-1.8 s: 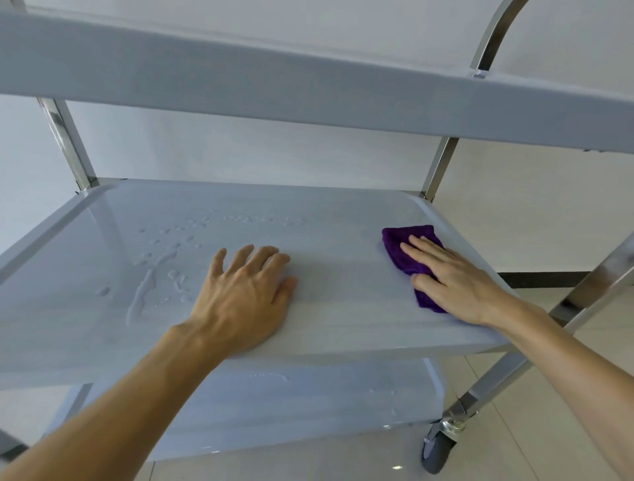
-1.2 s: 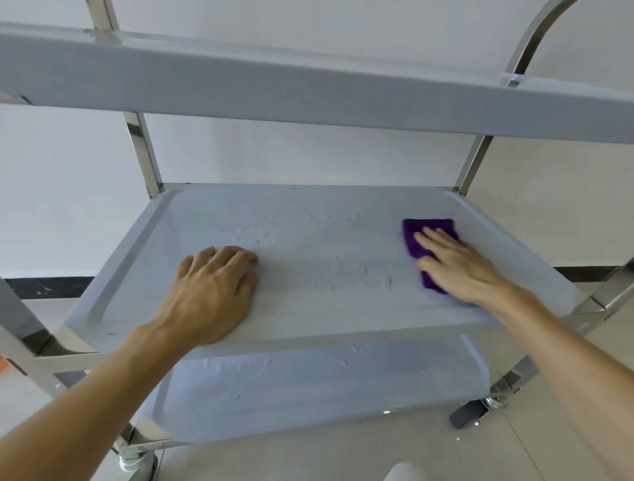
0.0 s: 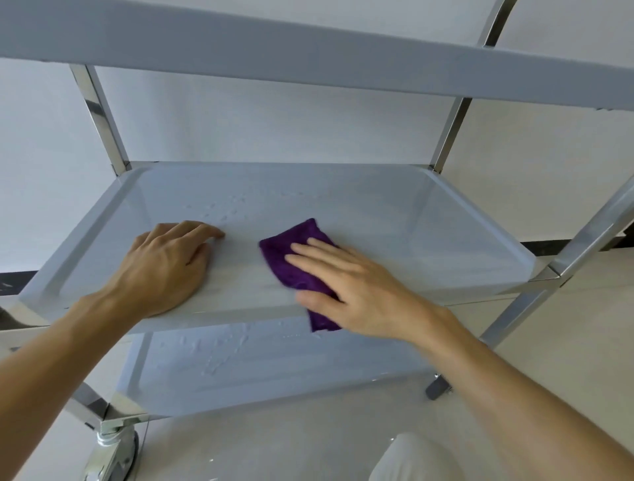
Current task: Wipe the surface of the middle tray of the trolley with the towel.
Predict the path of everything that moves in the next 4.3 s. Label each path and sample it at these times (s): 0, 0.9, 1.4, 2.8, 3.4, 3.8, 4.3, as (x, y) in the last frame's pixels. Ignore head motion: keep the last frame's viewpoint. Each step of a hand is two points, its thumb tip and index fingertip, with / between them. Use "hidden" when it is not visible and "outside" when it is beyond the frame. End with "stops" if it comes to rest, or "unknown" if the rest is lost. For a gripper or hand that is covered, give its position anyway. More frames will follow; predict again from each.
purple towel: (303, 268) (241, 272) (259, 273) (92, 300) (231, 253) (87, 239) (178, 254)
left hand: (204, 242)/(221, 233) (190, 232)/(207, 218) (318, 309)/(292, 241) (151, 263)/(115, 231) (257, 231)/(253, 210) (111, 206)/(98, 192) (224, 246)/(232, 217)
right hand: (300, 292)/(291, 249) (222, 338)/(251, 241) (331, 243)/(325, 227) (341, 254)/(333, 234) (342, 263)/(332, 243) (327, 275)/(327, 262) (322, 255)/(332, 229)

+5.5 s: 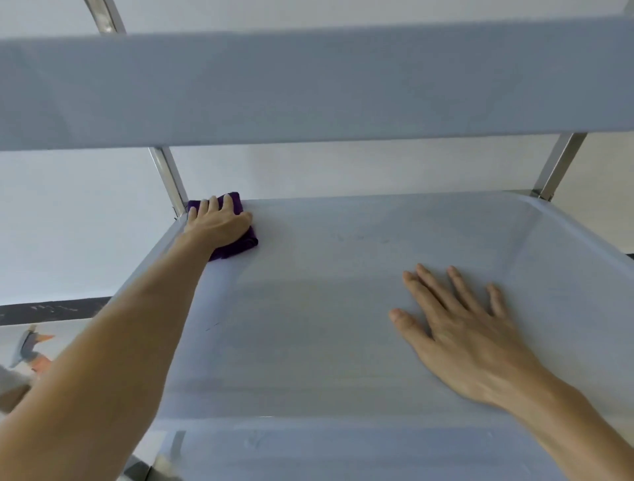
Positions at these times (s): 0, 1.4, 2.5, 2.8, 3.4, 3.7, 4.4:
purple towel: (223, 227) (353, 266) (331, 247) (495, 297) (533, 307) (520, 279) (360, 314)
left hand: (245, 214)/(228, 199) (292, 261)/(289, 243) (289, 255)/(286, 234) (288, 254)/(288, 233) (298, 262)/(309, 258) (296, 289)/(304, 277) (288, 271)/(299, 259)
right hand: (402, 312)/(406, 267) (389, 307)/(399, 268) (299, 246)/(300, 218) (451, 282)/(444, 247) (498, 291)/(488, 256) (488, 262)/(494, 245) (429, 288)/(422, 273)

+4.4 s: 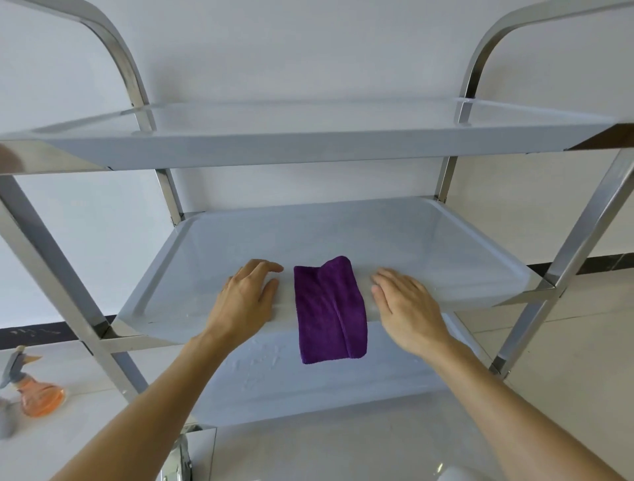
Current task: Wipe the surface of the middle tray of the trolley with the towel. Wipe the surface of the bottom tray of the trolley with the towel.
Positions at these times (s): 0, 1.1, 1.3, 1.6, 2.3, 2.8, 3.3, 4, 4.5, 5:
purple towel: (330, 311) (200, 313) (165, 327) outside (85, 290) (55, 236) (106, 318) (115, 341) (147, 391) (134, 391)
left hand: (272, 279)/(281, 269) (215, 337)/(209, 280) (169, 327)/(167, 293) outside (94, 280)/(36, 263) (59, 221)/(8, 202) (102, 315)/(75, 299) (117, 344)/(90, 326) (159, 398)/(125, 384) (143, 395)/(110, 390)
right hand: (380, 288)/(376, 278) (248, 289)/(244, 272) (250, 299)/(246, 279) (248, 300)/(243, 277) (245, 301)/(242, 279) (242, 301)/(242, 283) (244, 301)/(249, 284) (233, 340)/(252, 305) (232, 354)/(249, 307) (215, 361)/(238, 321)

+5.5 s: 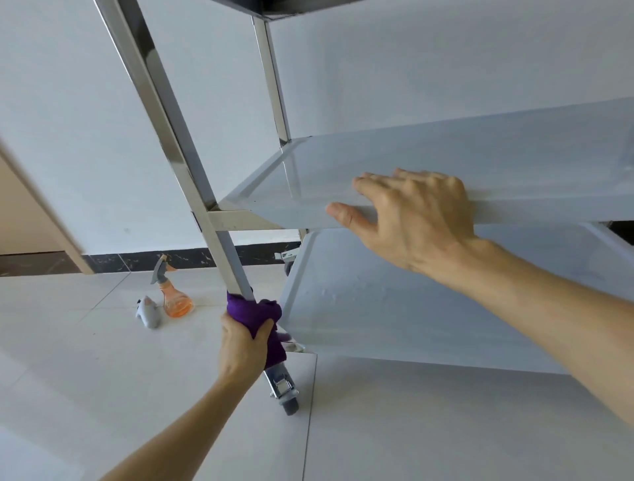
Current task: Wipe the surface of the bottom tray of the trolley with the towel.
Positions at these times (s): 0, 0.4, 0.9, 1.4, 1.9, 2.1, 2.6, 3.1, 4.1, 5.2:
purple towel: (257, 323) (245, 334) (302, 317) (324, 341) (371, 345) (319, 342) (425, 353) (410, 355) (471, 353) (496, 370)
left hand: (268, 321)/(247, 315) (257, 306)/(254, 313) (313, 321)/(301, 307) (334, 367)/(329, 311) (366, 369)/(368, 319) (325, 366)/(316, 320) (440, 386)/(428, 313) (384, 359)/(382, 304) (327, 357)/(347, 324) (416, 369)/(423, 328)
right hand: (337, 203)/(367, 196) (340, 206)/(372, 199) (411, 319)/(406, 312) (448, 336)/(435, 311) (451, 337)/(437, 312) (448, 339)/(434, 312) (469, 321)/(454, 301) (401, 374)/(397, 317) (466, 380)/(453, 319) (487, 396)/(472, 328)

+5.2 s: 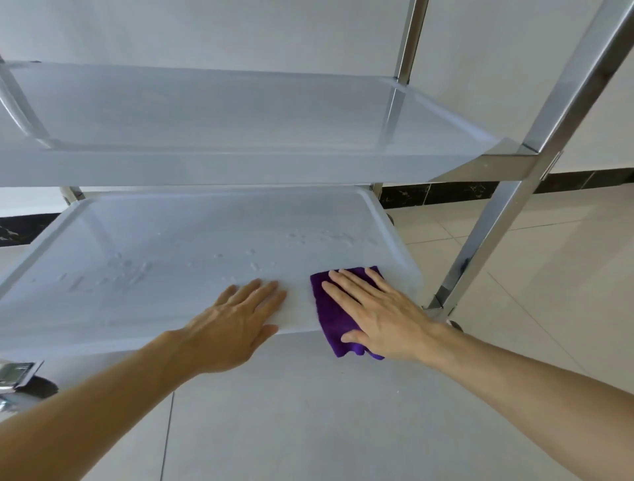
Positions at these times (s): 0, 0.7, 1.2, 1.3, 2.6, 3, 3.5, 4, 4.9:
purple towel: (347, 309) (346, 300) (469, 360) (499, 360) (456, 268) (442, 341) (385, 289) (402, 285) (370, 247)
left hand: (276, 323)/(284, 282) (269, 332)/(274, 284) (324, 313)/(319, 274) (325, 320)/(320, 277) (323, 329)/(316, 271) (291, 338)/(301, 274) (194, 357)/(257, 298) (275, 344)/(283, 302) (263, 283)/(257, 264)
right hand: (340, 333)/(328, 275) (341, 326)/(329, 273) (467, 328)/(454, 317) (492, 316)/(477, 313) (455, 241)/(478, 228) (443, 300)/(445, 299) (354, 279)/(358, 247) (367, 294)/(373, 267) (357, 261)/(354, 250)

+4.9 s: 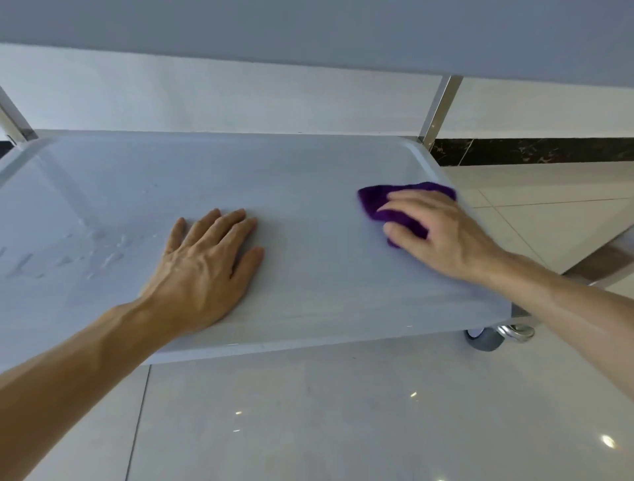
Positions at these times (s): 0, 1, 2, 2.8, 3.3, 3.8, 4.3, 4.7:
purple towel: (406, 208) (431, 189) (300, 178) (339, 273) (97, 249) (284, 351) (133, 234) (305, 237)
left hand: (259, 247)/(253, 220) (267, 263)/(261, 228) (264, 260)/(259, 230) (395, 278)/(372, 238) (151, 257)/(108, 217) (304, 412)/(308, 312) (190, 224)/(160, 206) (339, 251)/(328, 212)
right hand: (387, 225)/(382, 211) (401, 166)/(408, 187) (277, 187)/(274, 179) (401, 233)/(388, 219) (391, 243)/(382, 232) (353, 241)/(348, 221) (356, 252)/(353, 229) (371, 253)/(359, 230)

